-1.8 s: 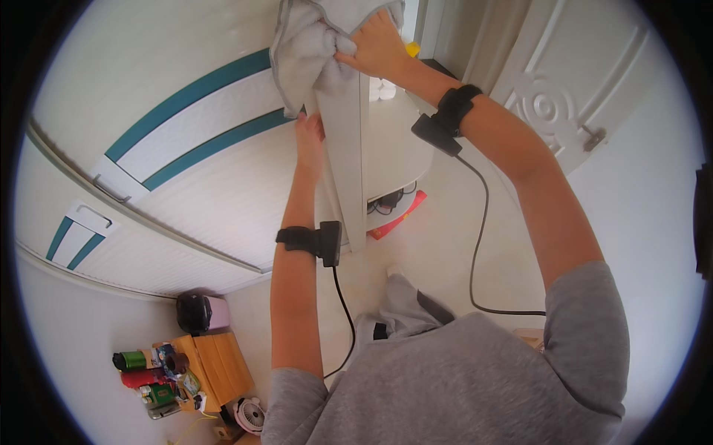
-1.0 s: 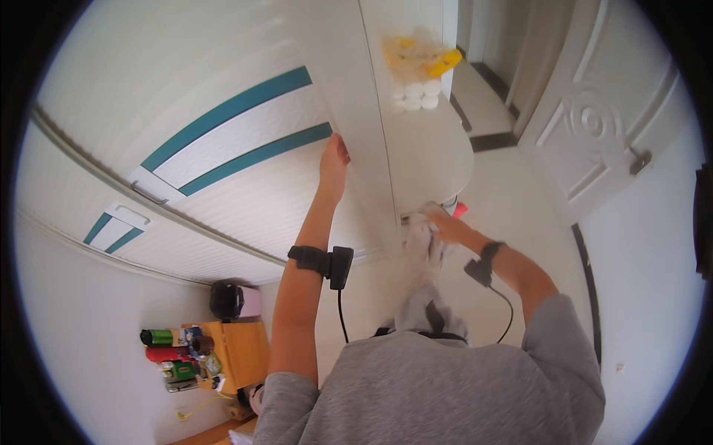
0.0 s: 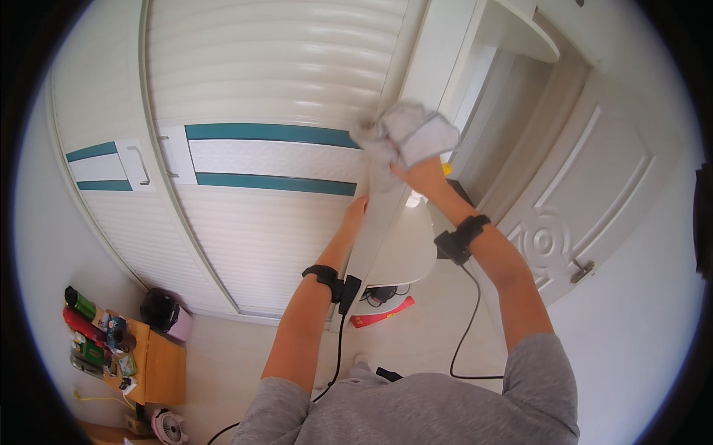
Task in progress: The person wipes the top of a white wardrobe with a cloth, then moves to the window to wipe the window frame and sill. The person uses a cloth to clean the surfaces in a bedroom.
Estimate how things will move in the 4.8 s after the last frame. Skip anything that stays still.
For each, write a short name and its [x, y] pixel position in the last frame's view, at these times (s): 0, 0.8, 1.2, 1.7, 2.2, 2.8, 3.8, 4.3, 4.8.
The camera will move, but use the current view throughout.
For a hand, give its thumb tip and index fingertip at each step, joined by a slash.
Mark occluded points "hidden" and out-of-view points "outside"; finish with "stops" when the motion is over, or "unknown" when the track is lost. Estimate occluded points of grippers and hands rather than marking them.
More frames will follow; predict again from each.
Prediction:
light grey cleaning cloth: [405, 136] [547, 73] [493, 13] [395, 165] [468, 90] [381, 249] [477, 52] [416, 155] [460, 49]
left hand: [367, 194]/[377, 200] [362, 198]/[374, 202] [367, 201]/[376, 210] [354, 193]/[374, 196] [346, 187]/[377, 195] [350, 190]/[372, 200] [363, 198]/[373, 201] stops
right hand: [392, 167]/[395, 137] [535, 72]/[556, 64] outside [373, 189]/[378, 161] [425, 95]/[430, 59] [376, 265]/[380, 255] [447, 58]/[452, 30] [405, 185]/[420, 185] [427, 61]/[442, 49]

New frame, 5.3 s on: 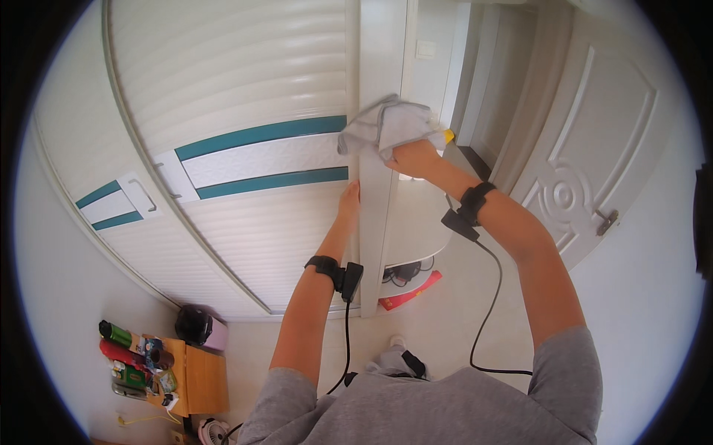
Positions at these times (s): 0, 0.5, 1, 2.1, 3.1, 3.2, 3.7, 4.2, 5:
light grey cleaning cloth: [390, 128] [400, 58] [428, 41] [449, 78] [385, 270] [380, 272] [408, 183] [384, 239] [377, 327]
left hand: [356, 179]/[368, 179] [354, 182]/[368, 182] [355, 179]/[368, 178] [352, 181]/[364, 182] [350, 190]/[363, 188] [350, 189]/[365, 188] [348, 188]/[365, 186] [311, 277]/[321, 269] [374, 427]/[376, 419]
right hand: [381, 158]/[395, 153] [378, 87]/[401, 92] [406, 65]/[426, 60] [401, 84]/[402, 67] [378, 285]/[368, 278] [377, 287]/[367, 281] [403, 200]/[398, 183] [387, 251]/[378, 243] [360, 324]/[350, 328]

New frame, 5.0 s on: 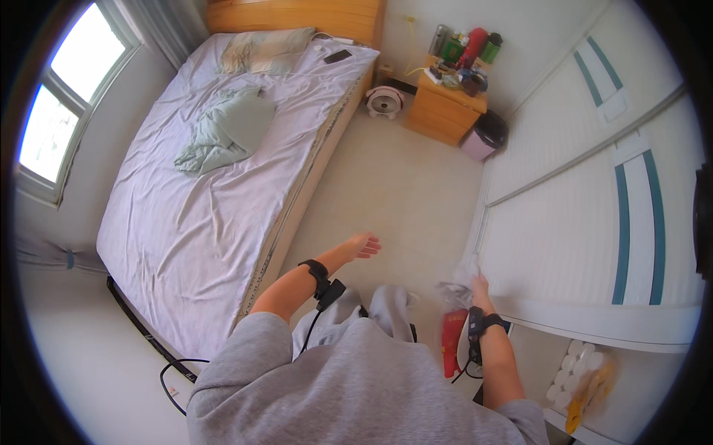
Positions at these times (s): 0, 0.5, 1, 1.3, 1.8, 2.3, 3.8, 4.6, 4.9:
light grey cleaning cloth: [459, 291] [298, 265] [273, 359] [259, 389] [208, 415] [167, 401] [122, 286] [75, 236] [71, 213]
left hand: [374, 235]/[378, 242] [283, 258]/[293, 263] [265, 362]/[269, 353] [250, 392]/[258, 387] [214, 418]/[217, 413] [181, 410]/[176, 404] [95, 307]/[98, 306] [71, 242]/[73, 242] [65, 218]/[67, 217]
right hand: [471, 278]/[470, 267] [306, 263]/[294, 245] [270, 349]/[271, 345] [263, 365]/[266, 361] [205, 420]/[219, 416] [166, 404]/[171, 408] [120, 278]/[119, 282] [74, 230]/[74, 232] [69, 214]/[71, 210]

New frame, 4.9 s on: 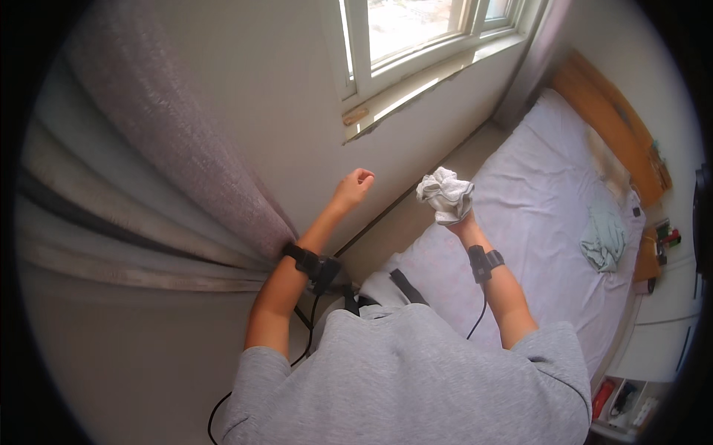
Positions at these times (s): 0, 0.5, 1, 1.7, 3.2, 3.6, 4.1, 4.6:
light grey cleaning cloth: [447, 196] [430, 168] [434, 88] [440, 86] [417, 96] [408, 101] [402, 104] [453, 75]
left hand: [369, 176]/[368, 176] [371, 147]/[371, 137] [358, 128]/[358, 112] [350, 143]/[346, 132] [361, 128]/[358, 120] [356, 136]/[355, 126] [366, 126]/[363, 113] [420, 93]/[422, 83]
right hand: [444, 196]/[435, 186] [436, 153]/[423, 153] [433, 88]/[436, 74] [443, 88]/[437, 77] [416, 99]/[412, 94] [403, 107]/[400, 100] [401, 116]/[395, 106] [451, 77]/[447, 71]

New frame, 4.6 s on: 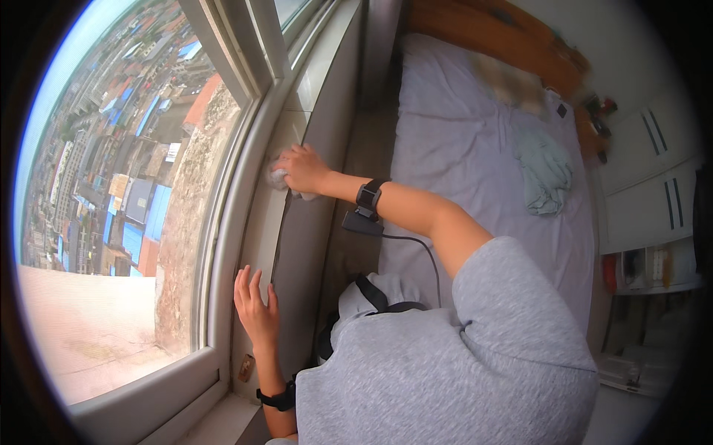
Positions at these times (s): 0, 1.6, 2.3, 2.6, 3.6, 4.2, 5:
light grey cleaning cloth: [285, 175] [296, 157] [292, 156] [288, 147] [225, 287] [69, 350] [255, 244]
white-framed sliding window screen: [131, 184] [131, 184] [131, 184] [131, 184] [145, 187] [87, 96] [98, 197]
left hand: [267, 288]/[257, 271] [393, 317]/[382, 302] [281, 236]/[274, 246] [323, 238]/[307, 269] [156, 333]/[130, 368] [159, 318]/[131, 364] [176, 320]/[150, 356]
right hand: [286, 181]/[275, 174] [301, 160]/[284, 155] [298, 157]/[283, 154] [301, 139]/[286, 135] [246, 288]/[222, 295] [89, 329]/[63, 363] [281, 243]/[252, 251]

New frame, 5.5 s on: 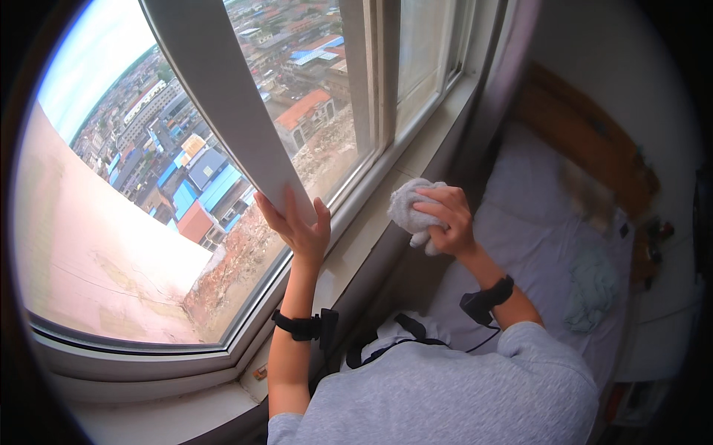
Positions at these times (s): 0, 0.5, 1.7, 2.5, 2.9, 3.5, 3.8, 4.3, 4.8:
light grey cleaning cloth: [417, 209] [453, 156] [245, 269] [355, 99] [166, 325] [286, 59] [61, 228] [103, 269] [79, 323]
white-framed sliding window screen: [323, 89] [415, 46] [404, 26] stops
left hand: [314, 199]/[286, 186] [373, 142]/[354, 119] [157, 347]/[126, 369] [162, 350]/[127, 358] [164, 352]/[131, 366] [172, 350]/[133, 365] [173, 351]/[137, 353] [164, 354]/[130, 367] [170, 349]/[138, 352]
right hand: [435, 219]/[420, 208] [467, 163]/[456, 151] [268, 287]/[251, 298] [341, 101]/[379, 63] [189, 335]/[165, 356] [276, 87]/[307, 10] [104, 259]/[48, 257] [146, 269]/[110, 311] [116, 327]/[93, 360]

